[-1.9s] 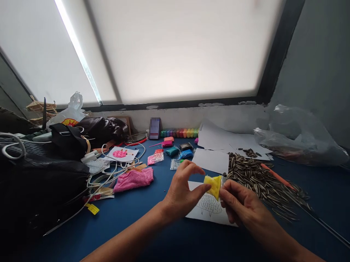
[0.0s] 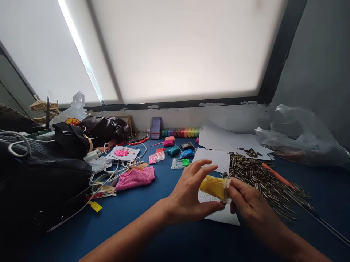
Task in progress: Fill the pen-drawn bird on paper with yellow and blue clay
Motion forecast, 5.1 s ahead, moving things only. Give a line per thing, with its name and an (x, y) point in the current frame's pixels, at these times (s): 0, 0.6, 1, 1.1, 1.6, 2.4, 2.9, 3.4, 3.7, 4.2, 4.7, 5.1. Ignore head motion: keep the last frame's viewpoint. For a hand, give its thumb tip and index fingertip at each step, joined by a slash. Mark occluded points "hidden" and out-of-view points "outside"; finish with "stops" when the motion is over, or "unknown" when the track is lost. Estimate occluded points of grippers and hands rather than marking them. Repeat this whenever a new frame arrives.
yellow clay packet: (214, 188) (207, 182) (208, 188) (209, 188) (208, 185) (206, 181) (204, 182) (207, 187) (208, 192) (205, 194) (201, 188) (204, 192)
left hand: (226, 210)/(218, 171) (214, 193)/(211, 176) (214, 199)/(213, 181) (214, 198)/(212, 180) (210, 193)/(211, 178) (207, 189)/(207, 178) (204, 189)/(207, 179) (214, 188)/(212, 186) (218, 191)/(212, 189) (220, 192)/(206, 186) (214, 184)/(202, 180) (217, 188)/(204, 184)
right hand: (223, 183)/(225, 199) (238, 195)/(230, 187) unknown

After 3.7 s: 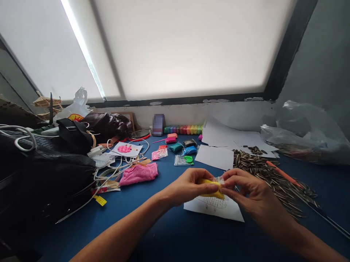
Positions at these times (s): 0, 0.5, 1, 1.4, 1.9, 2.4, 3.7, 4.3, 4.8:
yellow clay packet: (214, 189) (210, 191) (206, 184) (210, 189) (211, 190) (211, 195) hidden (180, 165) (180, 165)
paper with pen drawing: (213, 203) (213, 203) (213, 203) (213, 203) (213, 203) (213, 203) (213, 203) (208, 213) (211, 212)
small piece of yellow clay: hidden hidden (221, 181) (221, 184) (221, 189) (221, 193) hidden hidden (214, 182)
left hand: (224, 188)/(217, 186) (226, 189)/(211, 183) (220, 181)/(207, 177) (223, 185)/(209, 181) (223, 184)/(212, 183) (223, 193)/(212, 186) (214, 174)/(209, 178) (202, 180)/(197, 185) (216, 179)/(214, 183)
right hand: (219, 189)/(219, 194) (220, 191)/(217, 193) (225, 181)/(220, 186) (219, 190)/(217, 188) (219, 189)/(216, 189) (222, 194)/(222, 201) (220, 188)/(210, 185) (216, 204)/(222, 205) (220, 190)/(216, 192)

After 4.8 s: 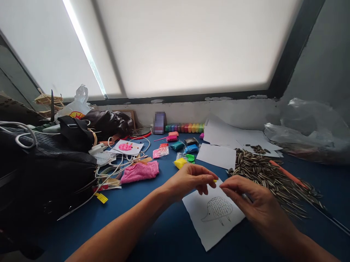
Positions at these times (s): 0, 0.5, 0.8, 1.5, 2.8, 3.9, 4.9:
paper with pen drawing: (213, 212) (213, 212) (213, 212) (215, 203) (215, 198) stops
small piece of yellow clay: (217, 181) (222, 187) (219, 194) (218, 199) (215, 202) stops
left hand: (219, 179)/(217, 182) (211, 181)/(211, 178) (204, 192)/(201, 189) (200, 185)/(199, 183) (206, 193)/(213, 193) stops
right hand: (223, 190)/(218, 192) (222, 189)/(221, 196) (220, 194)/(220, 200) (221, 198)/(219, 205) (236, 219)/(217, 208) (239, 212)/(216, 204) (241, 218)/(220, 213)

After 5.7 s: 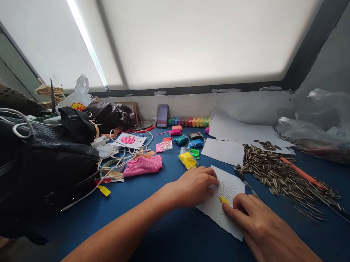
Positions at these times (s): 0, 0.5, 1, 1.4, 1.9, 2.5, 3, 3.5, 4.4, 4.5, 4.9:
right hand: (239, 219)/(224, 216) (240, 227)/(219, 218) (243, 224)/(222, 214) (239, 216)/(222, 209) (239, 225)/(222, 221) (242, 222)/(225, 213) (239, 227)/(223, 222) (239, 216)/(221, 207) (240, 226)/(227, 221) (239, 225)/(224, 216) (238, 227)/(222, 222)

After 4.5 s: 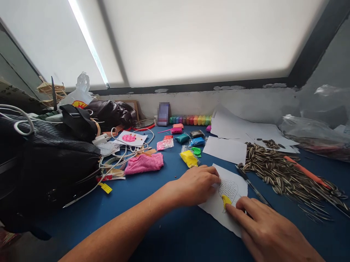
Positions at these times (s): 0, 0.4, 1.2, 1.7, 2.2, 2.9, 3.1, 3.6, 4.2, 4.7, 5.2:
right hand: (242, 224)/(227, 215) (240, 226)/(224, 221) (242, 213)/(224, 202) (243, 225)/(226, 219) unknown

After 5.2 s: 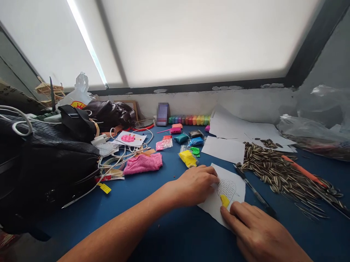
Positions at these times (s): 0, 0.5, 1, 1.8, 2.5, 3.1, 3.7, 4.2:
right hand: (238, 225)/(221, 218) (240, 229)/(222, 223) (237, 225)/(220, 216) (240, 222)/(222, 213) (242, 220)/(224, 211) (239, 217)/(224, 212) (245, 215)/(227, 207) (247, 215)/(235, 216)

